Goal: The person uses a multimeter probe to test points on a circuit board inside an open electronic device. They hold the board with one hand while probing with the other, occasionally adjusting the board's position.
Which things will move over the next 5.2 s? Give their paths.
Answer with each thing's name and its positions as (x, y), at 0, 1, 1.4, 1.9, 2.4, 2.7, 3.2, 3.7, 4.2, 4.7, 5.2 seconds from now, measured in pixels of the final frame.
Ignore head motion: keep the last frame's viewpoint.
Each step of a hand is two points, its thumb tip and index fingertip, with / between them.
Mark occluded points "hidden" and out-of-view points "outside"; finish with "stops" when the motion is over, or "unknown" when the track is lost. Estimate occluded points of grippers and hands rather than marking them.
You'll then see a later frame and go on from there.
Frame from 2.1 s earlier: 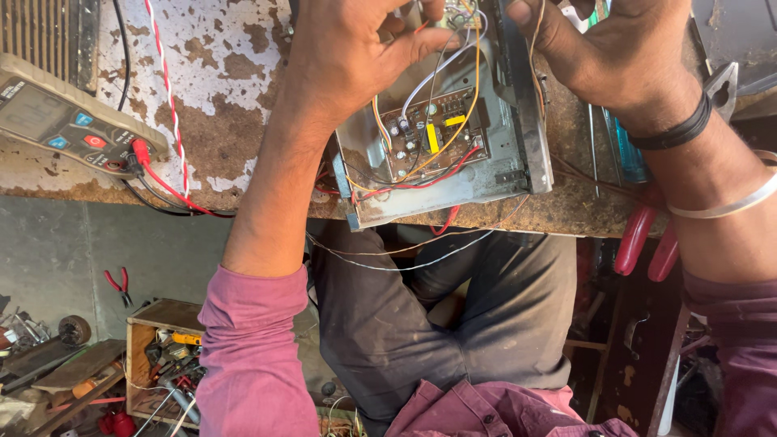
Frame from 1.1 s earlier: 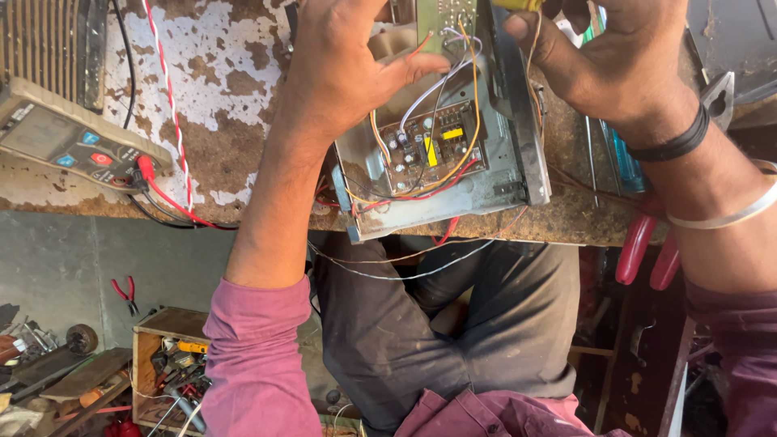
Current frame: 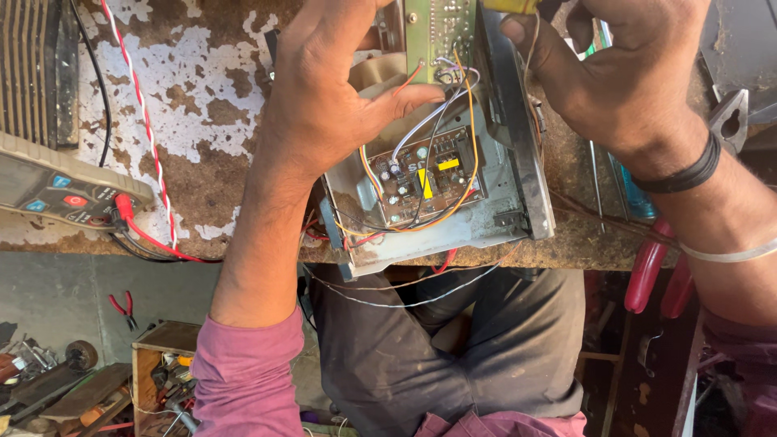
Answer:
green circuit board: (439, 34) (444, 30) (430, 10) outside outside outside outside (432, 22) (440, 42) (440, 52) (444, 53)
yellow test probe with wire: (510, 5) outside outside outside outside outside outside outside (493, 7) (494, 12) outside
left hand: (431, 104)/outside (439, 104)/(411, 4) (442, 60)/outside (422, 38)/outside (416, 22)/outside (421, 26)/outside (427, 32)/outside (431, 88)/outside (436, 105)/outside (440, 115)/(437, 6) (443, 120)/(454, 21)
right hand: (526, 34)/(546, 32) (511, 12)/outside outside outside outside outside outside (481, 3)/outside (485, 24)/(487, 1) (487, 23)/(488, 2) (507, 0)/outside

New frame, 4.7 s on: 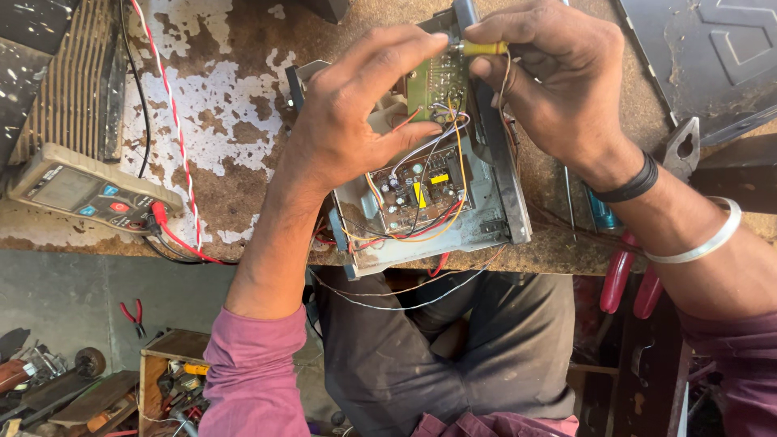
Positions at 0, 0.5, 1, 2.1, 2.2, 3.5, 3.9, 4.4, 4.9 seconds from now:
green circuit board: (436, 83) (440, 83) (442, 81) (439, 77) (439, 77) (442, 75) (440, 76) (438, 77) (389, 81)
yellow test probe with wire: (483, 49) (504, 29) (498, 36) (479, 60) (479, 60) (495, 46) (493, 51) (494, 49) (453, 48)
left hand: (437, 136)/(432, 46) (439, 140)/(447, 58) (439, 136)/(437, 50) (446, 131)/(426, 50) (447, 131)/(426, 50) (440, 134)/(445, 71) (440, 134)/(440, 72) (441, 134)/(442, 72) (389, 114)/(395, 57)
right hand: (478, 58)/(478, 41) (494, 40)/(490, 23) (493, 52)/(495, 38) (484, 70)/(479, 57) (483, 70)/(479, 57) (499, 62)/(501, 47) (494, 66)/(492, 46) (496, 64)/(497, 41) (440, 75)/(441, 41)

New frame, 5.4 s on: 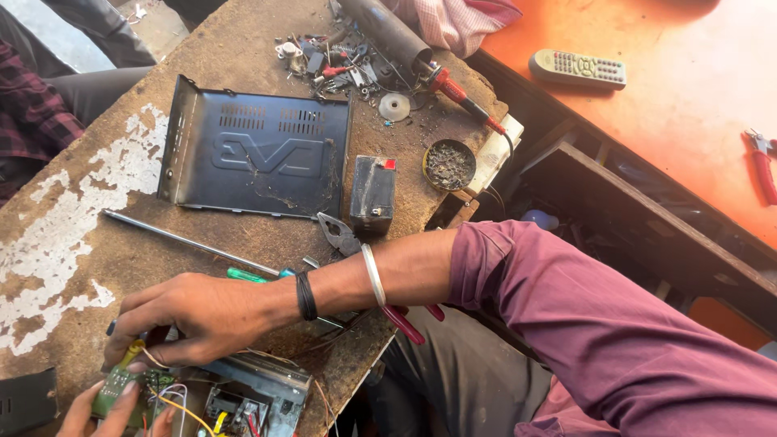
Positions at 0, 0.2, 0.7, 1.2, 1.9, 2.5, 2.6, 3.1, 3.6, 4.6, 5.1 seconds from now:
left hand: (166, 406)/(128, 375) (164, 411)/(115, 380) (160, 417)/(113, 383) (161, 417)/(112, 389) (166, 406)/(117, 389) (172, 402)/(123, 383) (174, 400)/(124, 384) (176, 400)/(126, 385) (176, 399)/(128, 380) (180, 395)/(136, 373) (180, 394)/(128, 371)

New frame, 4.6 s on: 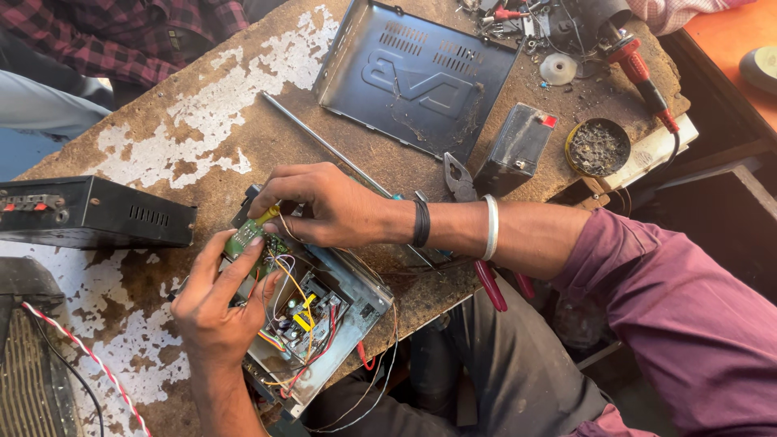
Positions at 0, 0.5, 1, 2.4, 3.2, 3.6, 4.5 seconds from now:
yellow test probe with wire: (267, 215) (267, 215) (267, 214) (267, 214) (272, 210) (271, 211) (279, 205)
right hand: (269, 231)/(256, 215) (270, 230)/(257, 215) (271, 229)/(257, 214) (271, 230)/(256, 214) (276, 225)/(261, 210) (274, 228)/(258, 213) (284, 214)/(270, 204)

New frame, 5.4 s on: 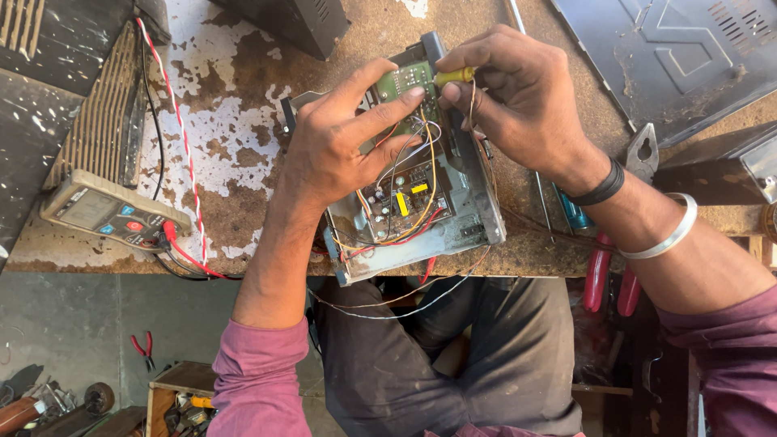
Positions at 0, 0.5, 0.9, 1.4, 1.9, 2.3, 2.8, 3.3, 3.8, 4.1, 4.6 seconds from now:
yellow test probe with wire: (454, 75) (452, 83) (442, 94) (441, 97) (443, 96) (444, 93) (444, 91) (444, 92) (452, 84) stops
left hand: (419, 147)/(420, 96) (420, 145)/(417, 91) (423, 145)/(400, 54) (425, 145)/(400, 56) (425, 144)/(399, 60) (426, 145)/(399, 64) (425, 144)/(402, 62) (425, 144)/(400, 66) (418, 144)/(413, 97) (414, 144)/(413, 92) (413, 142)/(413, 87)
right hand: (450, 90)/(444, 69) (446, 97)/(447, 78) (440, 112)/(440, 86) (438, 112)/(442, 93) (442, 111)/(445, 92) (445, 109)/(447, 91) (446, 107)/(444, 85) (446, 105)/(446, 89) (449, 98)/(453, 77) (445, 98)/(447, 77) (442, 98)/(445, 75)

